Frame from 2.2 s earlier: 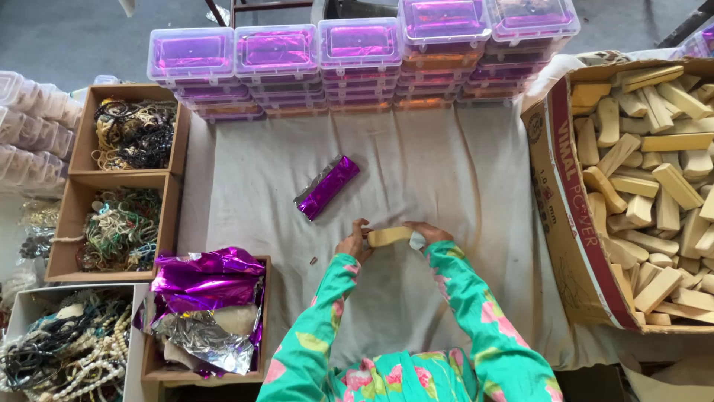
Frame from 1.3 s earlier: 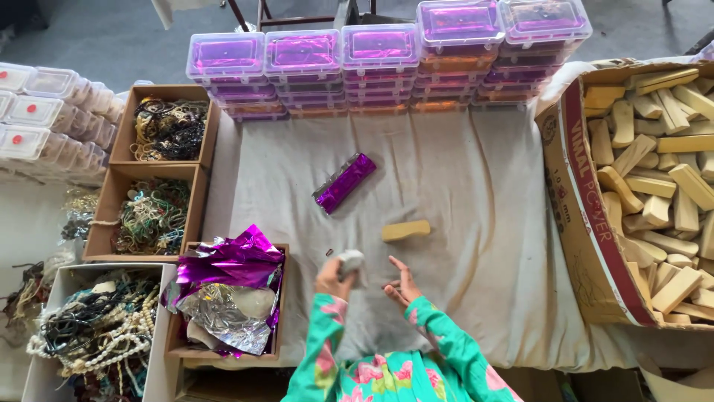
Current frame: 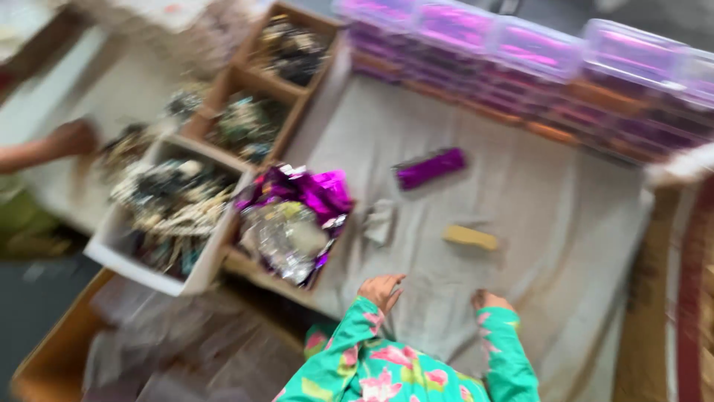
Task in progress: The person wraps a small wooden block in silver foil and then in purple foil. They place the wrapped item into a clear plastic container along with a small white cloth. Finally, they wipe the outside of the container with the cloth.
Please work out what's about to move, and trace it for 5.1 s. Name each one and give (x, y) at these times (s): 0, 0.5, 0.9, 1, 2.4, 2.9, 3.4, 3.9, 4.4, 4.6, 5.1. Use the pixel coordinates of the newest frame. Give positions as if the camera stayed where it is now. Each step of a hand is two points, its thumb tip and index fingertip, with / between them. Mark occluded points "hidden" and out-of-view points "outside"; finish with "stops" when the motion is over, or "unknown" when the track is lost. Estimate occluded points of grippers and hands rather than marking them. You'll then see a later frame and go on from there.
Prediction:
purple and silver foil sheet: hidden hidden hidden hidden (224, 250) (388, 240) (413, 247) (429, 249) (429, 254) (434, 255) (457, 257)
round beige pad: hidden hidden hidden hidden hidden (259, 242) (290, 252) (197, 318) (202, 357) (223, 359) hidden
left hand: (402, 292)/(404, 276) (275, 262)/(271, 257) (276, 252)/(266, 257) (275, 253)/(266, 258) (257, 256)/(252, 259) (263, 244)/(239, 233) (283, 264)/(285, 266) (203, 328)/(195, 338) (184, 360)/(178, 363) (173, 349)/(162, 353) (321, 240)/(362, 221)
right hand: (473, 296)/(479, 293) (467, 280)/(480, 283) (339, 254)/(334, 246) (307, 253)/(297, 242) (299, 246)/(294, 220) (402, 241)/(401, 238) (426, 248)/(425, 243) (441, 250)/(441, 245) (441, 255)/(441, 250) (446, 257)/(446, 251) (468, 262)/(469, 257)

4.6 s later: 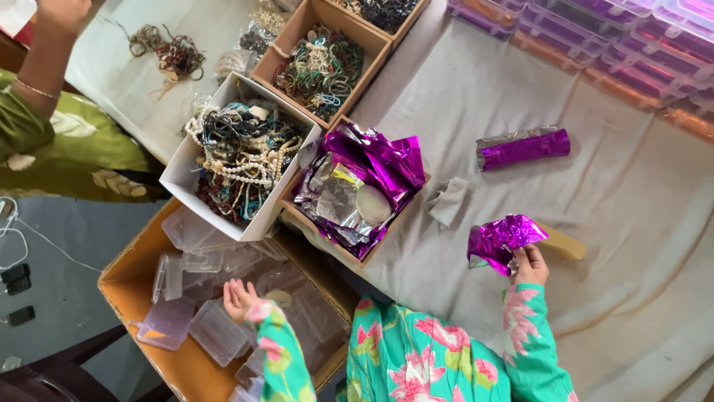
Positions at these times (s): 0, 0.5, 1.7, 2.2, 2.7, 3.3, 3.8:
purple and silver foil sheet: (504, 242) (532, 249) (523, 272) (544, 247) (519, 259) (537, 267) (543, 274)
left hand: (236, 281)/(227, 282) (392, 210)/(441, 198) (517, 249)/(527, 238) (538, 250)/(522, 215) (524, 242)/(525, 242) (522, 232)/(523, 200) (528, 220)/(524, 194)
right hand: (518, 247)/(520, 241) (544, 257)/(546, 252) (535, 282)/(558, 263) (572, 291)/(575, 282) (557, 286)/(527, 260) (572, 287)/(581, 276) (580, 287)/(587, 280)

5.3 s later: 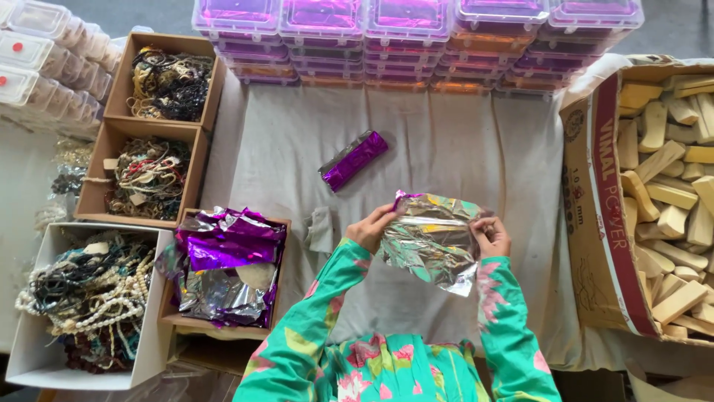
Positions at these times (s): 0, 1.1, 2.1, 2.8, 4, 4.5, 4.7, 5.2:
small wooden block: hidden hidden (410, 217) (474, 221) (422, 227) stops
purple and silver foil sheet: (433, 239) (435, 226) (356, 183) (408, 206) (412, 195) stops
left hand: (389, 226)/(399, 212) (356, 203)/(349, 182) (379, 219)/(382, 207) (414, 259)/(426, 236) (409, 244)/(411, 216) (405, 245)/(405, 209) (401, 247)/(397, 209) (416, 249)/(417, 241)
right hand: (473, 225)/(478, 225) (464, 241)/(482, 207) (415, 230)/(427, 197) (472, 236)/(480, 216) (432, 228)/(423, 204) (437, 243)/(437, 214) (441, 246)/(438, 210) (437, 241)/(435, 213)

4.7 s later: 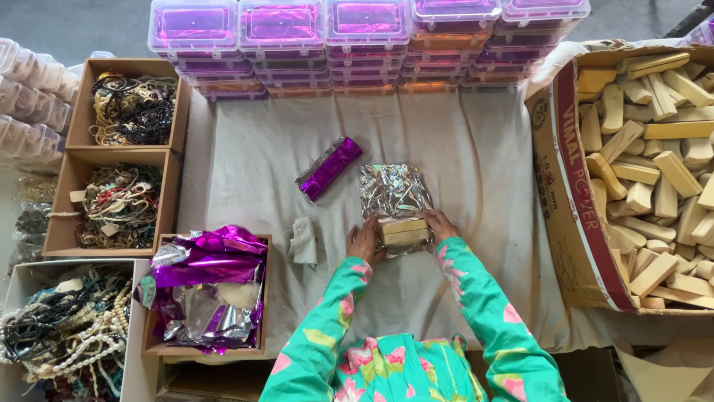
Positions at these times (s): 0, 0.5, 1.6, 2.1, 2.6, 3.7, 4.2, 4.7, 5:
purple and silver foil sheet: (396, 199) (395, 199) (397, 196) (395, 212) (395, 213) (391, 209) (393, 212) (396, 219) (401, 218)
left hand: (385, 253)/(377, 215) (400, 253)/(400, 246) (394, 234)/(396, 223) (394, 233)/(393, 226) (397, 233)/(392, 223) (384, 227)/(391, 212) (394, 240)/(392, 212) (389, 203)/(387, 196) (394, 219)/(393, 207)
right hand: (424, 248)/(417, 213) (420, 243)/(415, 215) (415, 237)/(413, 217) (413, 233)/(411, 222) (413, 232)/(410, 225) (413, 233)/(402, 210) (410, 239)/(403, 210) (412, 236)/(406, 210) (413, 233)/(406, 209)

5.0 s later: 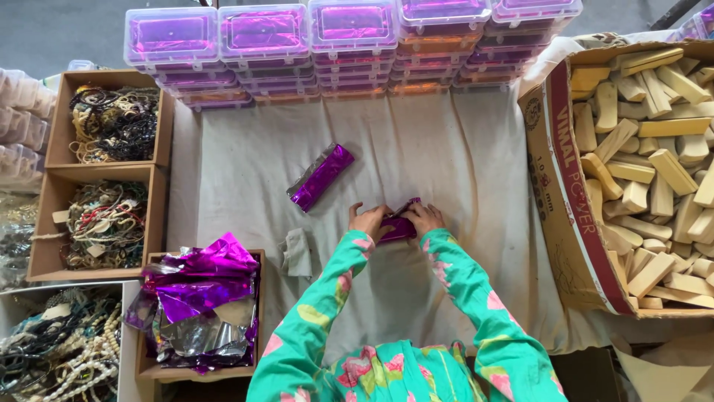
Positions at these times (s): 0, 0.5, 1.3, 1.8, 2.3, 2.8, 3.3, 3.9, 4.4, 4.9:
purple and silver foil sheet: (397, 224) (403, 230) (395, 230) (395, 232) (399, 239) (404, 236) (399, 222) (351, 186) (346, 183) (342, 181)
left hand: (391, 226)/(389, 214) (389, 229)/(393, 218) (375, 241)/(384, 229) (378, 239)/(384, 229) (381, 236)/(384, 228) (391, 237)/(385, 226) (385, 238)/(374, 228) (345, 203)/(330, 196) (339, 197)/(326, 188) (329, 190)/(322, 184)
right hand: (410, 240)/(402, 215) (409, 222)/(414, 184) (415, 230)/(413, 222) (414, 239)/(413, 223) (413, 230)/(413, 223) (413, 228)/(413, 223) (422, 221)/(427, 210) (421, 241)/(419, 225) stops

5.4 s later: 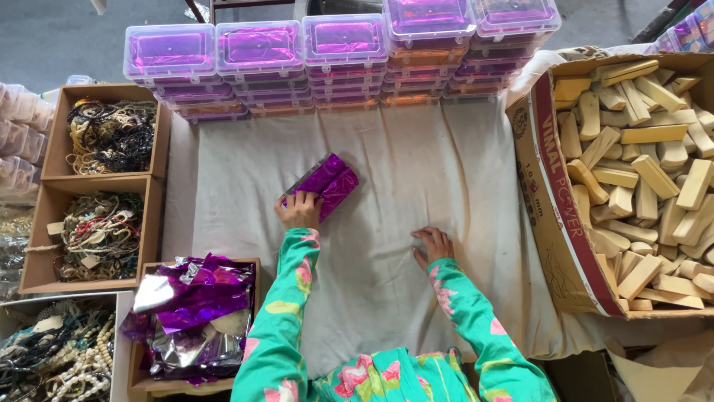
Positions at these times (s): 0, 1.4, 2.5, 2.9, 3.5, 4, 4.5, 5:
small white cloth: hidden hidden (340, 270) (378, 301) (404, 285) (417, 302) (410, 281) (400, 292)
purple and silver foil sheet: (337, 192) (331, 193) (313, 197) stops
purple foil-wrapped block: (316, 181) (313, 182) (298, 181) stops
left hand: (321, 198)/(311, 195) (323, 207)/(322, 199) (343, 292)/(335, 284) (362, 294)/(363, 294) (398, 282)/(391, 279) (392, 285)/(386, 281) outside outside
right hand: (415, 250)/(414, 234) (369, 174)/(370, 171) (377, 304)/(379, 274) (382, 312)/(385, 295) (417, 286)/(408, 280) (422, 286)/(420, 279) (416, 267)/(416, 265) (411, 277)/(412, 270)

